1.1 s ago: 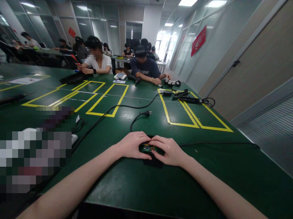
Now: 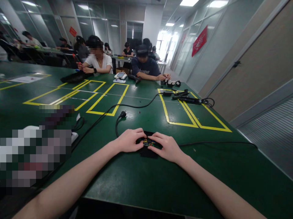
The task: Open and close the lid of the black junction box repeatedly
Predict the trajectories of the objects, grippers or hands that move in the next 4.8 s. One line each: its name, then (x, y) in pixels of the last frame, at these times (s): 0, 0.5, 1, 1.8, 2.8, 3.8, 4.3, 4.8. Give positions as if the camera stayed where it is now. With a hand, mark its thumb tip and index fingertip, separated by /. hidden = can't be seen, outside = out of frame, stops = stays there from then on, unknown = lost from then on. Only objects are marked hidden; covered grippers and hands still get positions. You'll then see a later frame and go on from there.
black junction box base: (149, 154) (148, 154) (150, 155) (148, 147) stops
black junction box lid: (149, 134) (147, 134) (147, 134) (147, 134) (147, 134) (149, 138) (149, 138) (148, 144)
left hand: (143, 142)/(145, 140) (142, 140)/(143, 140) (147, 159)/(139, 146) (142, 145)/(137, 143) (141, 136)/(137, 140) (142, 136)/(145, 135) (145, 142)/(147, 137) (146, 153)/(142, 142)
right hand: (148, 146)/(146, 139) (153, 141)/(148, 136) (159, 138)/(165, 148) (156, 139)/(161, 147) (155, 141)/(158, 146) (156, 139)/(153, 140) (157, 140)/(153, 138) (156, 152)/(152, 144)

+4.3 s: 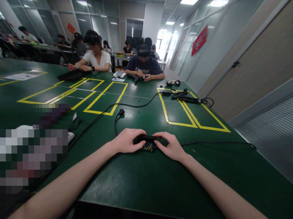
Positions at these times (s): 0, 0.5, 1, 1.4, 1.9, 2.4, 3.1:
left hand: (144, 142)/(146, 137) (144, 153)/(141, 143) (144, 152)/(143, 143) (145, 150)/(145, 142) (149, 149)/(145, 143) (150, 156)/(149, 138) (150, 152)/(148, 140)
right hand: (155, 140)/(152, 138) (155, 152)/(151, 144) (152, 152)/(148, 145) (150, 149)/(148, 144) (150, 148)/(149, 143) (155, 147)/(150, 145) (151, 151)/(147, 144)

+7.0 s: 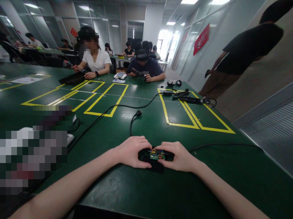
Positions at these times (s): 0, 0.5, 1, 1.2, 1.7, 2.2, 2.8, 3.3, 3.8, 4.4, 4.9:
black junction box base: (156, 166) (155, 169) (154, 170) (152, 164) (153, 159) (153, 159) (153, 158) (152, 153) stops
circuit board with black power cord: (157, 155) (158, 153) (154, 152) (154, 152) (153, 149) (154, 146) (153, 155) (152, 151) stops
left hand: (151, 169)/(151, 153) (150, 174)/(150, 151) (150, 163)/(147, 144) (150, 157)/(144, 146) (147, 146)/(147, 142) (146, 143)/(143, 143) (146, 162)/(143, 151) (146, 156)/(141, 148) (140, 145)/(139, 148) (140, 144)/(141, 146) (142, 143)/(145, 142)
right hand: (159, 159)/(154, 152) (160, 157)/(156, 151) (159, 157)/(152, 149) (159, 164)/(151, 147) (158, 153)/(153, 144) (163, 144)/(165, 148) (160, 152)/(166, 158) (160, 150)/(162, 153) (160, 146)/(163, 152) (160, 148)/(163, 152) (160, 147)/(155, 141)

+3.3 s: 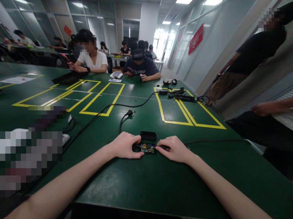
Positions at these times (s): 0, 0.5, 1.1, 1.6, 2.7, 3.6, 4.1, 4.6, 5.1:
black junction box lid: (148, 136) (148, 136) (148, 136) (147, 135) (149, 139) (150, 144) (149, 149) (149, 147) (149, 146)
left hand: (142, 153)/(137, 146) (136, 144)/(136, 147) (137, 142)/(138, 144) (138, 141)/(142, 140) (139, 141)/(140, 141) (139, 147)/(144, 145) (140, 155)/(144, 148) (141, 152)/(144, 145) (144, 150)/(143, 145)
right hand: (156, 147)/(158, 150) (156, 143)/(159, 149) (156, 145)/(159, 149) (156, 144)/(151, 139) (155, 143)/(153, 137) (157, 146)/(152, 145) (159, 156)/(152, 148) (154, 155)/(152, 147) (154, 154)/(151, 147)

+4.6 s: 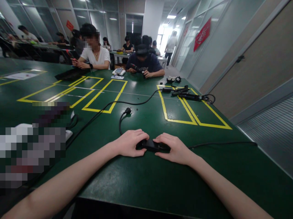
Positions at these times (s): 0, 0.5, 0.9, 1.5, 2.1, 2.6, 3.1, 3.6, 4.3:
black junction box base: (152, 148) (152, 147) (154, 148) (153, 147) (157, 149) (215, 114) (213, 119) (221, 120) (210, 126)
black junction box lid: (151, 145) (152, 145) (154, 145) (153, 145) (157, 146) (214, 112) (212, 116) (221, 118) hidden
left hand: (143, 150)/(147, 144) (146, 148)/(145, 143) (151, 152)/(144, 146) (153, 153)/(149, 144) (154, 150)/(157, 141) (149, 147)/(155, 143) (148, 147)/(152, 143) stops
right hand: (156, 153)/(154, 145) (156, 153)/(153, 145) (155, 152)/(155, 147) (155, 151)/(150, 145) (157, 153)/(158, 147) (214, 112)/(222, 118) (211, 114)/(219, 121) (212, 119)/(219, 119) (215, 123)/(214, 124)

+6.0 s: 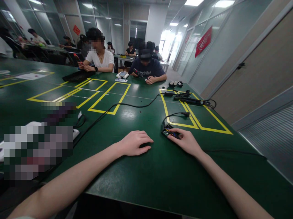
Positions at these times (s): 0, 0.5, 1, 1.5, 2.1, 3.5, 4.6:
black junction box base: (172, 134) (150, 156) (148, 161) (147, 152) stops
circuit board with black power cord: (171, 132) (149, 152) (147, 148) (147, 146) (146, 142) (145, 147) (144, 150)
left hand: (151, 147)/(153, 145) (153, 163)/(152, 148) (150, 161)/(155, 138) (143, 145)/(143, 141) (144, 140)/(141, 138) (138, 137)/(128, 145) (137, 140)/(128, 148)
right hand: (167, 136)/(167, 132) (150, 157)/(145, 151) (149, 151)/(147, 144) (153, 152)/(148, 142) (149, 145)/(146, 138) (158, 144)/(160, 152) (158, 148)/(153, 149)

